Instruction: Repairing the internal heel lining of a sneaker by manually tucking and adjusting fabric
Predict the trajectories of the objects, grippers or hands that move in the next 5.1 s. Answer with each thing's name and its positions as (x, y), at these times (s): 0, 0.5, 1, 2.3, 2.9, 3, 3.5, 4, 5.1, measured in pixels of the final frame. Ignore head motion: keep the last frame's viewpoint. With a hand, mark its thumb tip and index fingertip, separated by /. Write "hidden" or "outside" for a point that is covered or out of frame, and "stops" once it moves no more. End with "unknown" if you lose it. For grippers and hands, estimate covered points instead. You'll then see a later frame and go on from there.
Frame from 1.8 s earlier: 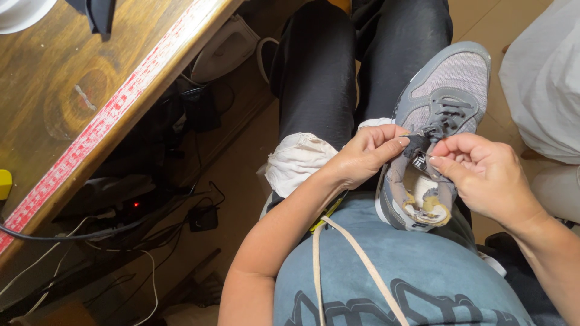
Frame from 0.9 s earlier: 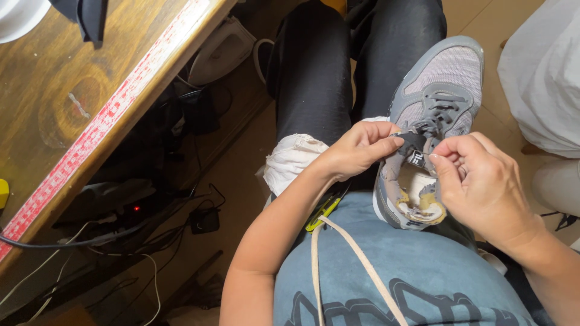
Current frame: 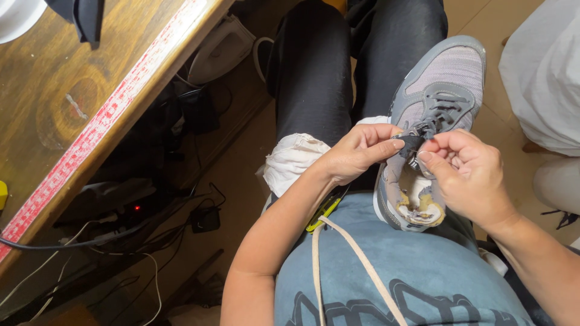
thin sewing needle: hidden (415, 150) (412, 148) (419, 149) (423, 152) (427, 152) (423, 151) (427, 153) (433, 150)
left hand: (403, 143)/(410, 149) (399, 142)/(405, 151) (401, 140)/(408, 147) (402, 143)/(410, 146) (404, 145)/(411, 149) (404, 145)/(409, 150) (408, 142)/(410, 151) (415, 146)/(412, 153) (417, 145)/(422, 148)
right hand: (426, 152)/(426, 151) (422, 149)/(423, 149) (418, 147)/(421, 148) (434, 149)/(434, 153) (440, 155)/(441, 156) (443, 158)/(446, 156) (431, 159)/(447, 154) (440, 164)/(451, 164) (449, 155)/(454, 151)

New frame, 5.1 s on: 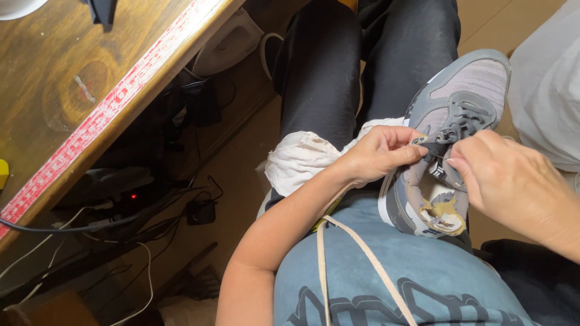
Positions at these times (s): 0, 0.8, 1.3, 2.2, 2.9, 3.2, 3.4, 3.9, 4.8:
gray Fila sneaker: (444, 140) (444, 141) (446, 143) (411, 124) (409, 129) stops
left hand: (426, 152)/(431, 155) (421, 153)/(429, 155) (426, 155)/(433, 155) (397, 133)/(395, 140) (396, 136)/(391, 143) (392, 137)/(387, 143) (400, 145)/(398, 149) (394, 135)/(386, 150) (388, 139)/(370, 130)
right hand: (457, 164)/(462, 160) (444, 161)/(466, 168) (443, 162)/(469, 165) (404, 142)/(416, 145) (410, 150)/(416, 151) (404, 151)/(410, 150) (412, 150)/(405, 141) (404, 145)/(404, 131) (398, 148)/(403, 141)

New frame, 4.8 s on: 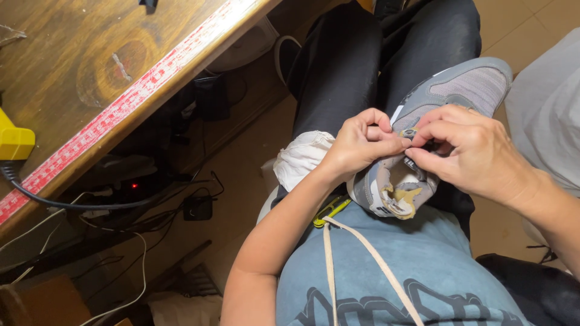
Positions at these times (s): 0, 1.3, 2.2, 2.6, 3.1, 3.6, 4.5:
right hand: (413, 152)/(419, 146) (427, 165)/(436, 157) (432, 160)/(443, 165) (423, 157)/(431, 158) (420, 156)/(425, 154) (419, 154)/(423, 155) (430, 151)/(431, 142)

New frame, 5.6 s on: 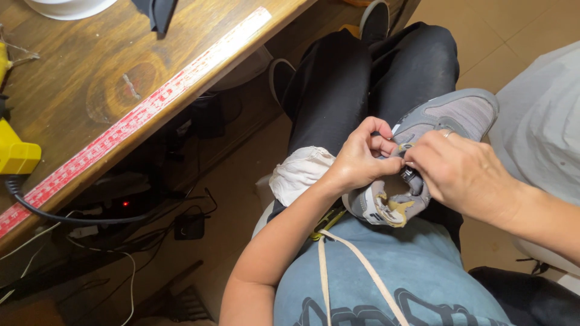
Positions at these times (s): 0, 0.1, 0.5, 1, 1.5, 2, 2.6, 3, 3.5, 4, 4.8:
left hand: (400, 164)/(388, 139) (398, 163)/(387, 137) (398, 160)/(384, 134) (401, 160)/(384, 137) (397, 159)/(380, 136) (397, 163)/(380, 133) (399, 155)/(380, 135) stops
right hand: (417, 159)/(419, 161) (418, 157)/(418, 162) (410, 157)/(412, 156) (414, 154)/(421, 159) (407, 160)/(409, 158) (412, 146)/(414, 148) (433, 153)/(431, 151) (410, 162)/(409, 153) (414, 152)/(413, 153) (412, 149)/(414, 152) (407, 156)/(412, 161)

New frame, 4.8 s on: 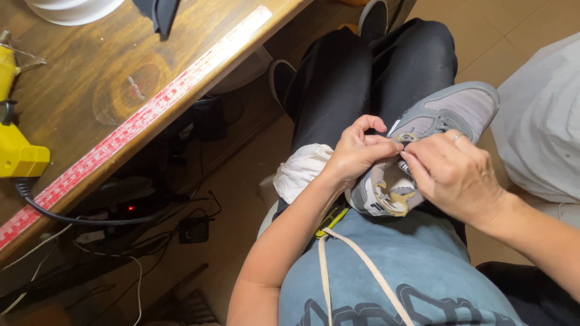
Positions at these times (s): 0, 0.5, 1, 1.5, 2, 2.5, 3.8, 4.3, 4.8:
gray Fila sneaker: (420, 146) (419, 148) (417, 144) (418, 143) (401, 189) (398, 187) (404, 187) (393, 182) (392, 158)
left hand: (398, 148)/(380, 131) (405, 157)/(390, 131) (395, 147)/(383, 128) (392, 142)/(371, 133) (387, 157)/(375, 141) (370, 170)/(368, 146) (384, 170)/(380, 141) (375, 162)/(367, 136) (372, 138)/(356, 112)
right hand: (407, 150)/(413, 155) (415, 144)/(417, 151) (412, 156)/(416, 151) (409, 154)/(409, 143) (392, 175)/(395, 157) (391, 171)/(397, 170) (398, 168)/(396, 163) (387, 156)/(389, 158) (381, 142)/(377, 139)

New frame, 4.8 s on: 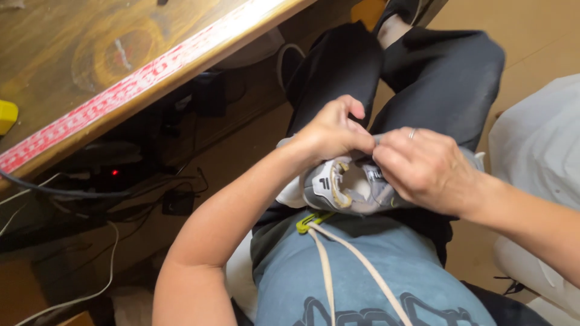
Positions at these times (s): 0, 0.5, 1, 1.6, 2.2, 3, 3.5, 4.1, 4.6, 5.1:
gray Fila sneaker: (390, 174) (404, 150) (403, 153) (396, 143) stops
left hand: (373, 149)/(361, 118) (372, 147)/(355, 132) (374, 146)/(353, 138) (373, 138)/(362, 137) (376, 148)/(381, 141) (374, 152)/(375, 149) (376, 145)/(381, 138) (371, 146)/(387, 145) (379, 138)/(389, 128) (385, 136)/(382, 130)
right hand: (381, 157)/(378, 153) (380, 149)/(385, 149) (377, 154)/(386, 158) (378, 137)/(380, 143) (379, 132)/(383, 141) (373, 138)/(374, 146) (401, 121)/(396, 131) outside (372, 250)/(362, 247) (310, 250)/(314, 249)

